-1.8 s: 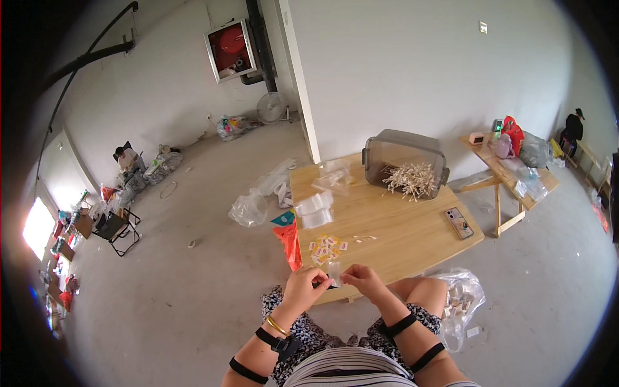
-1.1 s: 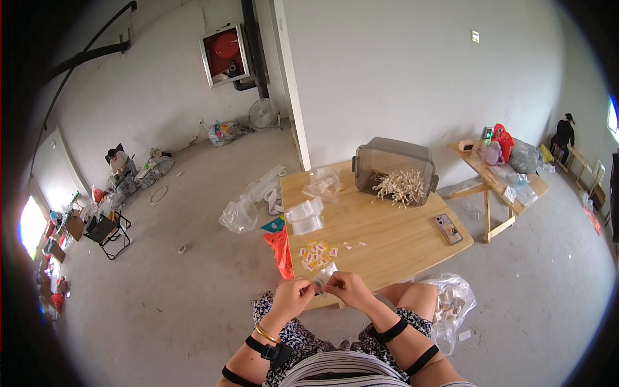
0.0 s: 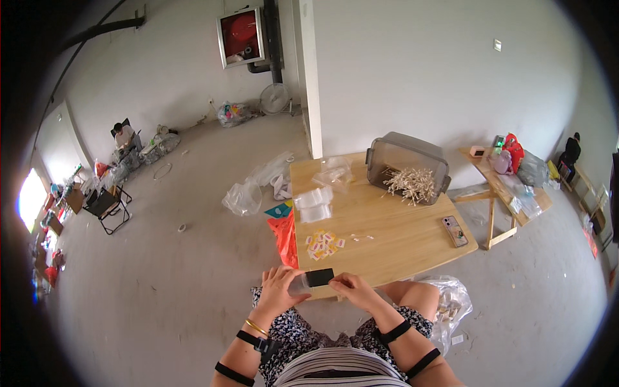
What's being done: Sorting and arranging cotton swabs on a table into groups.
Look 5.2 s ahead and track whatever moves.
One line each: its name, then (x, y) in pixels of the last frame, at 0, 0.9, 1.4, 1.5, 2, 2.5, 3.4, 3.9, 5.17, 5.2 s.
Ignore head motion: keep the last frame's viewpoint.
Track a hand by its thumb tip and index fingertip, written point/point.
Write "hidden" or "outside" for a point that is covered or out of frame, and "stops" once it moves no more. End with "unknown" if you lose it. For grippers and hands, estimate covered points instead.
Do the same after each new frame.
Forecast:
handful of cotton swabs: hidden hidden hidden hidden hidden hidden (398, 189) (392, 232) (373, 242) (373, 242)
left hand: (308, 297)/(303, 273) (297, 296)/(293, 277) (316, 294)/(309, 272) (320, 292)/(310, 270) (347, 283)/(335, 260) (354, 285)/(356, 268) (357, 284)/(360, 268) (369, 284)/(373, 268) (360, 284)/(363, 263) (361, 285)/(363, 263)
right hand: (331, 283)/(331, 285) (336, 297)/(333, 300) (335, 300)/(332, 303) (336, 299)/(333, 302) (355, 277)/(353, 281) (413, 212)/(413, 214) (400, 188)/(397, 184) (388, 234)/(388, 230) (381, 255)/(372, 234) (381, 255)/(373, 234)

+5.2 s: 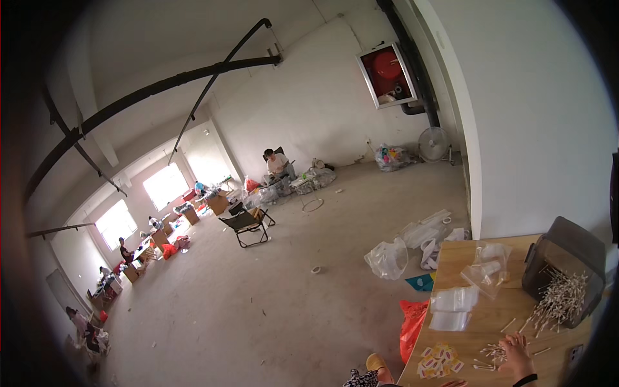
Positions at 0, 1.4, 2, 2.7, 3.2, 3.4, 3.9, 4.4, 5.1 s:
right hand: (497, 370)/(502, 344) (495, 362)/(502, 343) (496, 360)/(500, 343) (495, 360)/(500, 344) (495, 359)/(499, 344) (496, 364)/(501, 348) (493, 358)/(500, 343) (497, 364)/(507, 348) (507, 370)/(520, 348)

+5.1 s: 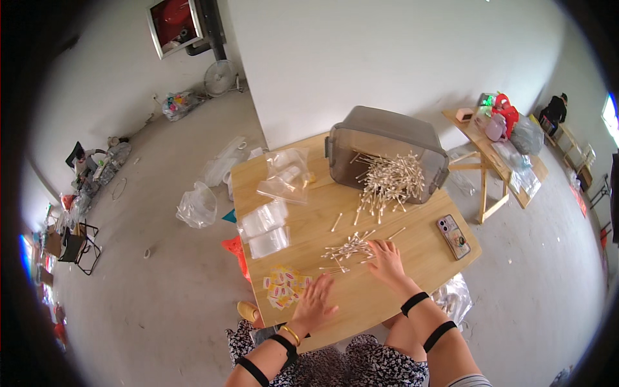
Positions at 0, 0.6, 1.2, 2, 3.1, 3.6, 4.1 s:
handful of cotton swabs: (352, 248) (349, 256) (358, 261) (345, 277) (347, 278) (361, 275) (355, 276)
single cotton swab: (397, 233) (397, 233) (397, 233) (397, 233) (341, 255) hidden hidden
left hand: (336, 308)/(332, 279) (349, 277)/(340, 247) (345, 283)/(337, 264) (349, 300)/(334, 261) (342, 291)/(339, 271) stops
right hand: (371, 265)/(370, 241) (359, 261)/(350, 243) (382, 256)/(381, 253) (384, 266)/(380, 248) (353, 254)/(351, 253) (363, 222)/(356, 214) (337, 251)/(338, 248)

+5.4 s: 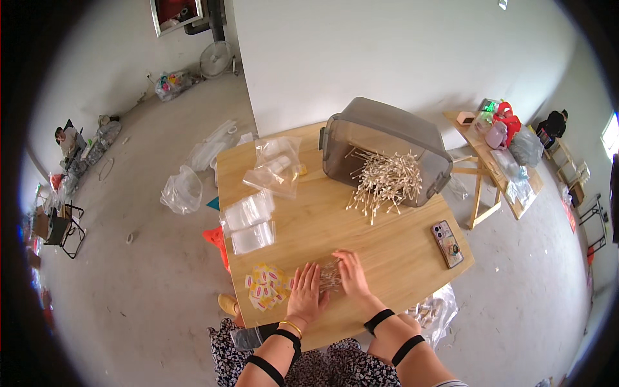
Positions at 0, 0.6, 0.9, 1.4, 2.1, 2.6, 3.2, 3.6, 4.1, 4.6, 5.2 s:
handful of cotton swabs: (330, 277) (322, 281) (326, 275) (326, 275) (320, 267) (319, 273) (319, 273) (328, 274) (318, 275) stops
left hand: (328, 292)/(317, 266) (327, 290)/(319, 264) (326, 289)/(317, 262) (326, 288)/(324, 265) (333, 287)/(319, 258) (301, 306)/(289, 288) (305, 309)/(301, 308) (332, 297)/(326, 269) (308, 318)/(298, 290) (258, 347)/(242, 327) (243, 366)/(246, 361)
right hand: (344, 262)/(337, 254) (327, 268)/(320, 256) (360, 278)/(367, 263) (354, 279)/(365, 263) (353, 280)/(362, 264) (353, 279)/(363, 263) (356, 277)/(366, 262) (363, 286)/(371, 266) (356, 273)/(366, 257) (370, 260)/(378, 248) (394, 311)/(400, 300)

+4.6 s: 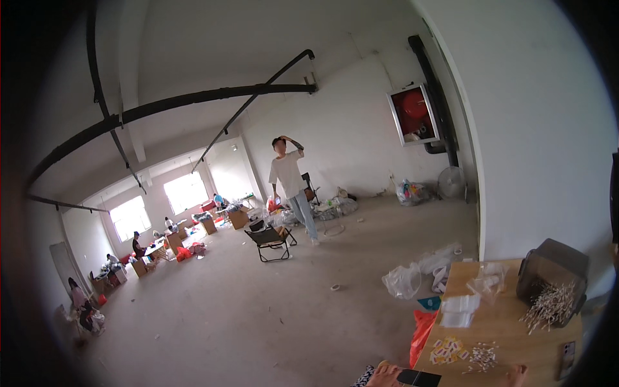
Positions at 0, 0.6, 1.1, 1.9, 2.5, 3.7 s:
left hand: outside/(406, 369) outside outside outside outside/(457, 381) (474, 370)/(482, 337)
right hand: (512, 368)/(521, 362) outside outside outside (558, 361)/(554, 360) (491, 359)/(495, 347)

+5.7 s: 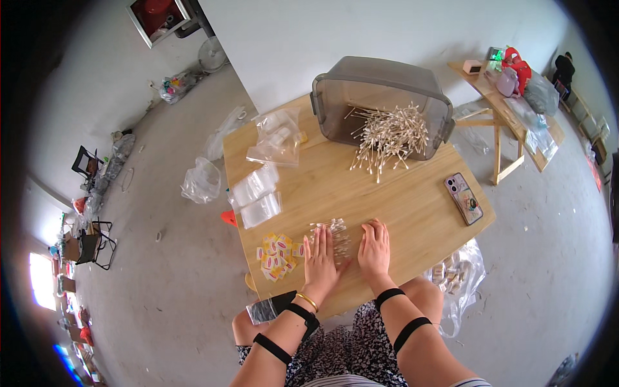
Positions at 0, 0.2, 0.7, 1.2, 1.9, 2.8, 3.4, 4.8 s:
left hand: (350, 260)/(327, 231) (349, 261)/(328, 231) (349, 268)/(331, 238) (349, 285)/(335, 256) (345, 280)/(328, 249) (340, 269)/(326, 242) (352, 275)/(331, 245) (340, 238)/(313, 216)
right hand: (366, 236)/(366, 226) (365, 233)/(365, 223) (366, 233)/(366, 223) (366, 232)/(366, 223) (367, 232)/(367, 222) (372, 245)/(373, 232) (365, 248)/(368, 234) (363, 249)/(366, 233)

